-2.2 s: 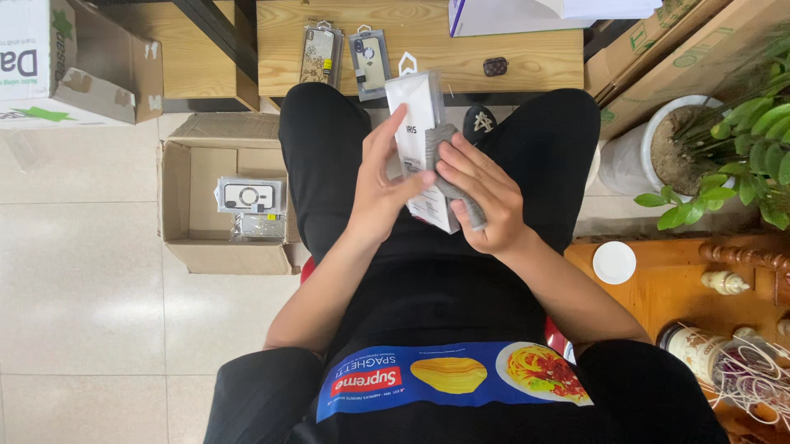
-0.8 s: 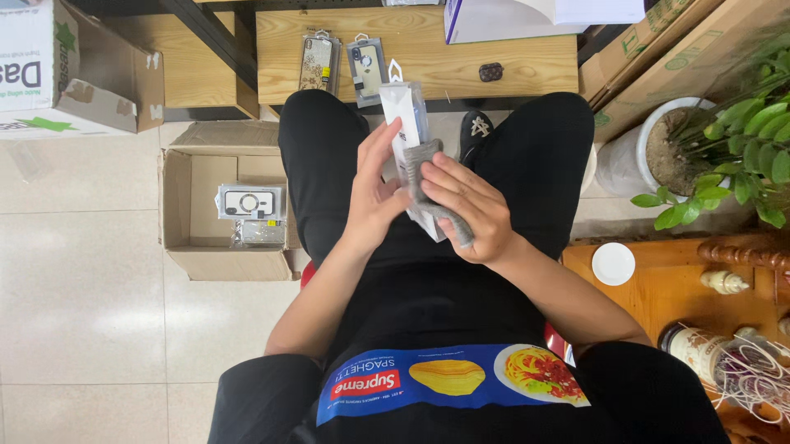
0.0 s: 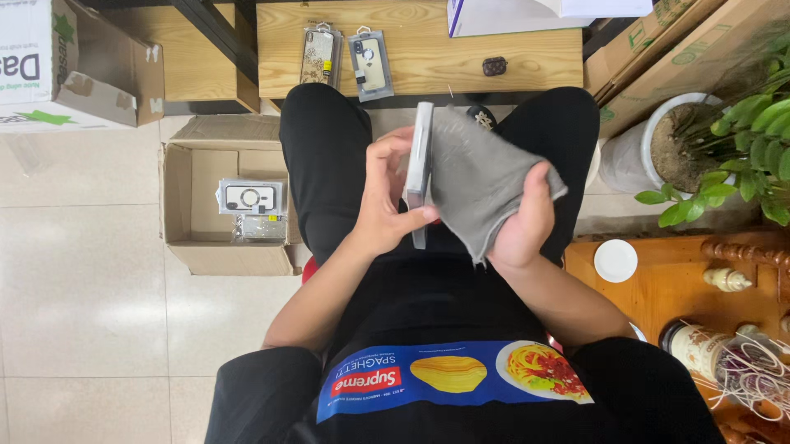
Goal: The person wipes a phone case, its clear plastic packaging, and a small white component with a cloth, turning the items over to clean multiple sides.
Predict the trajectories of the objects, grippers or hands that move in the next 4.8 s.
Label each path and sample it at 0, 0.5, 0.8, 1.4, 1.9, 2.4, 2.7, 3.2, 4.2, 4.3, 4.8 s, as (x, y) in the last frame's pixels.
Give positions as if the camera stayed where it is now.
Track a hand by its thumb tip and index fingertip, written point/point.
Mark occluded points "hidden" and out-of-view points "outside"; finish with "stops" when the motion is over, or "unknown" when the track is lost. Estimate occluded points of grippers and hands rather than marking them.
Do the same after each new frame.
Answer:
white IRIS phone case package: (418, 166) (435, 207) (432, 200) (416, 175) (431, 191) (432, 210) (434, 220) (426, 184) (420, 178) (418, 177) (398, 162)
gray cloth: (484, 179) (467, 167) (489, 177) (473, 195) (483, 173) (481, 172) (463, 163) (490, 182) (485, 184) (483, 184) (486, 223)
left hand: (440, 219)/(409, 146) (459, 251)/(439, 162) (454, 238)/(431, 162) (454, 221)/(405, 132) (460, 232)/(440, 158) (462, 251)/(436, 162) (462, 269)/(447, 171) (453, 212)/(431, 149) (454, 198)/(431, 147) (455, 198)/(432, 149) (445, 197)/(381, 134)
right hand: (531, 171)/(482, 151) (517, 218)/(447, 151) (548, 187)/(457, 151) (514, 201)/(451, 168) (518, 194)/(452, 140) (531, 157)/(437, 128) (509, 186)/(435, 171) (520, 186)/(453, 135) (510, 170)/(454, 129) (503, 178)/(453, 132) (505, 226)/(454, 197)

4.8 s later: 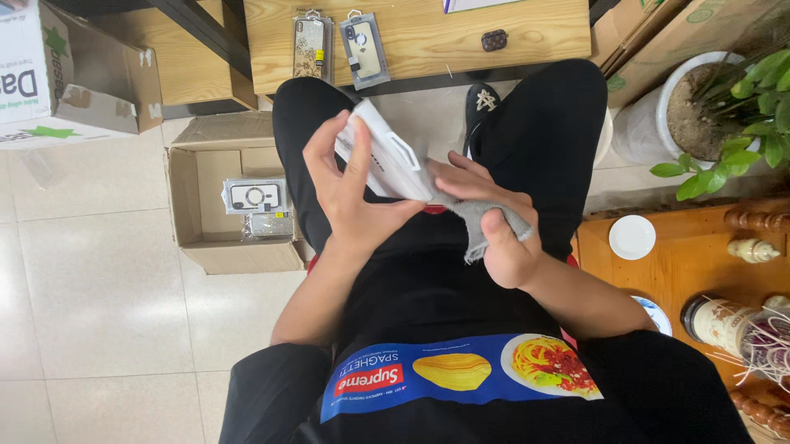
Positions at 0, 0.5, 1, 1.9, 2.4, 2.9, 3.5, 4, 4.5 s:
white IRIS phone case package: (385, 157) (410, 182) (419, 201) (423, 218) (407, 190) (380, 170) (376, 166) (367, 171) (375, 179)
gray cloth: (479, 216) (492, 162) (459, 191) (470, 203) (461, 227) (456, 224) (457, 216) (459, 216) (439, 154)
left hand: (439, 189)/(363, 129) (437, 266)/(400, 140) (433, 283)/(424, 157) (428, 308)/(432, 169) (455, 257)/(407, 146) (441, 209)/(375, 134) (443, 207)/(364, 136) (437, 183)/(386, 143) (454, 202)/(414, 147)
right hand: (499, 218)/(445, 189) (542, 195)/(485, 151) (471, 219)/(438, 188) (489, 247)/(454, 202) (468, 261)/(436, 221) (459, 252)/(434, 223) (465, 235)/(439, 205) (442, 215)/(435, 185) (427, 208)/(416, 144)

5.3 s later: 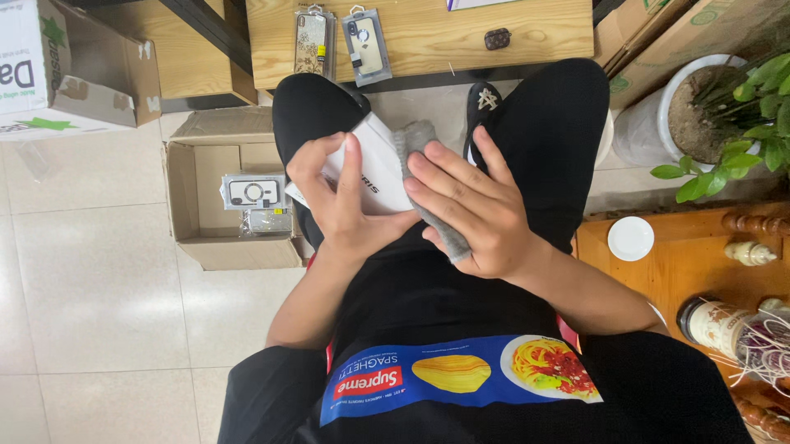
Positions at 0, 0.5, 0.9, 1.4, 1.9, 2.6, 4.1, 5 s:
white IRIS phone case package: (365, 170) (379, 175) (364, 171) (375, 175) (363, 158) (388, 166) (415, 189) (395, 182)
gray cloth: (428, 187) (519, 205) (420, 166) (428, 142) (462, 212) (484, 171) (471, 158) (485, 172)
left hand: (431, 194)/(351, 144) (435, 199)/(352, 145) (444, 206)/(375, 132) (448, 199)/(394, 143) (423, 177)/(341, 129) (449, 194)/(414, 138) (449, 260)/(419, 153) (407, 165)/(379, 116)
right hand: (421, 241)/(403, 191) (583, 178)/(506, 174) (420, 223)/(402, 171) (410, 196)/(399, 140) (472, 219)/(435, 198) (516, 149)/(464, 121) (518, 167)/(451, 120) (556, 144)/(480, 133)

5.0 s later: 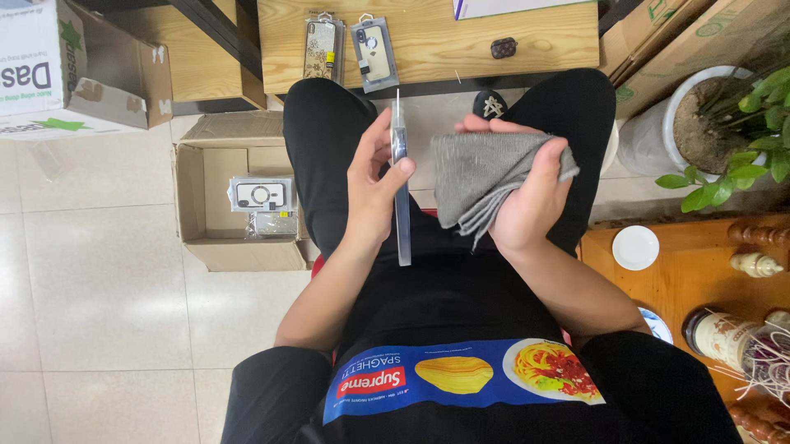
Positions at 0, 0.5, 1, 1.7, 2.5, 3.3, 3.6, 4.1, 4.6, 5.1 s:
white IRIS phone case package: (401, 183) (401, 183) (361, 148) (412, 178) (381, 158) (353, 149) (421, 186) (388, 152) (347, 123) (420, 184)
gray cloth: (491, 173) (407, 189) (430, 231) (407, 128) (396, 168) (486, 160) (463, 117) (449, 175) (455, 191) (448, 97)
left hand: (414, 166)/(386, 118) (384, 147)/(383, 114) (315, 100)/(314, 83) (414, 145)/(393, 100) (381, 126)/(355, 90) (294, 103)/(345, 88) (375, 133)/(396, 109) (321, 113)/(354, 104) (276, 129)/(327, 68) (383, 167)/(439, 141)
right hand: (562, 145)/(487, 135) (400, 231)/(386, 187) (444, 236)/(415, 228) (403, 192)/(400, 129) (387, 222)/(379, 178) (527, 139)/(508, 145) (476, 153)/(454, 96) (457, 209)/(434, 158) (471, 193)/(443, 162) (431, 190)/(418, 105)

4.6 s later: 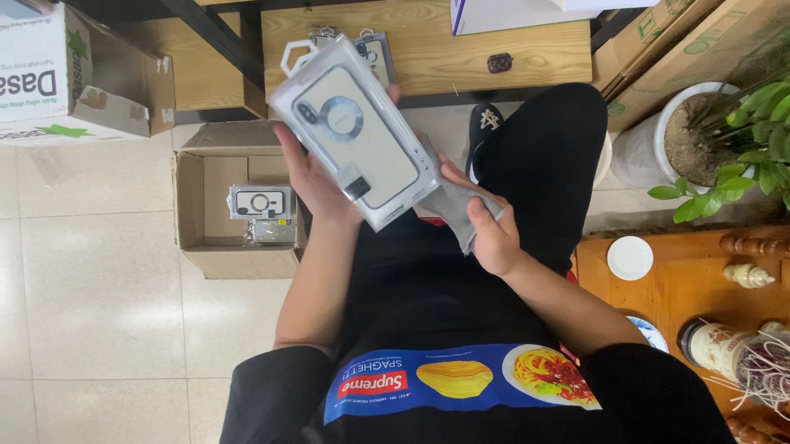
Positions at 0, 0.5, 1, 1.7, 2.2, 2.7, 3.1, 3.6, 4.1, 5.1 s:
white IRIS phone case package: (354, 133) (423, 194) (419, 178) (326, 115) (368, 136) (365, 137) (369, 134) (351, 134) (346, 142) (361, 118)
gray cloth: (457, 201) (453, 110) (420, 150) (458, 189) (423, 169) (422, 168) (419, 165) (447, 165) (428, 178) (427, 171)
left hand: (286, 137)/(337, 80) (387, 176)/(441, 153) (391, 177)/(403, 140) (263, 102)/(309, 76) (328, 131)/(390, 109) (315, 121)/(368, 115) (322, 125)/(380, 120) (278, 129)/(337, 106) (288, 152)/(334, 114) (344, 124)/(378, 72)
right hand: (472, 203)/(445, 173) (435, 198)/(424, 117) (399, 252)/(372, 190) (503, 197)/(494, 181) (398, 254)/(389, 195) (447, 230)/(417, 176) (398, 247)/(387, 188) (471, 180)/(448, 142) (423, 226)/(421, 169) (450, 197)/(435, 158)

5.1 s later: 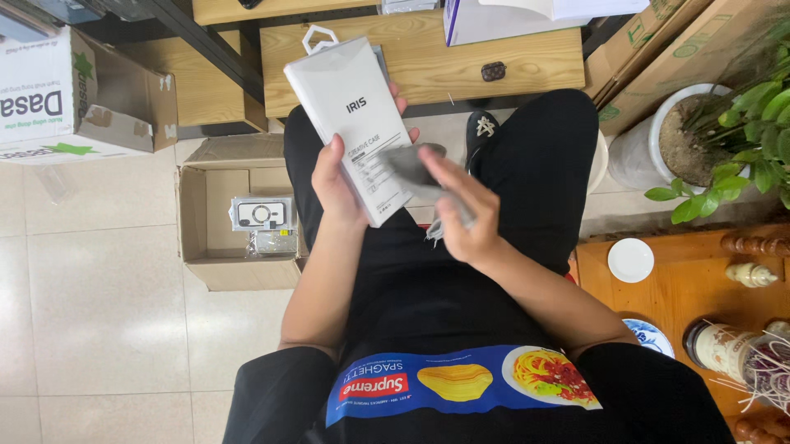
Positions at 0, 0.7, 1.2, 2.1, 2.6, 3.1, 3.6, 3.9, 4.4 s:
white IRIS phone case package: (355, 130) (403, 186) (367, 140) (408, 184) (364, 147) (398, 176) (414, 202) (390, 170) (340, 142)
gray cloth: (420, 179) (429, 145) (399, 205) (410, 160) (386, 223) (470, 152) (432, 133) (416, 173) (442, 214)
left hand: (339, 136)/(370, 86) (369, 177)/(421, 156) (302, 143)/(382, 109) (357, 160)/(400, 142) (306, 130)/(379, 103) (357, 167)/(387, 137) (379, 185)/(405, 129) (338, 156)/(384, 112) (272, 132)/(326, 88)
right hand: (443, 203)/(427, 166) (400, 217)/(396, 148) (393, 273)/(369, 230) (398, 238)/(370, 188) (390, 292)/(359, 256) (505, 202)/(454, 130) (428, 180)/(433, 125) (410, 222)/(408, 171) (463, 212)/(440, 209)

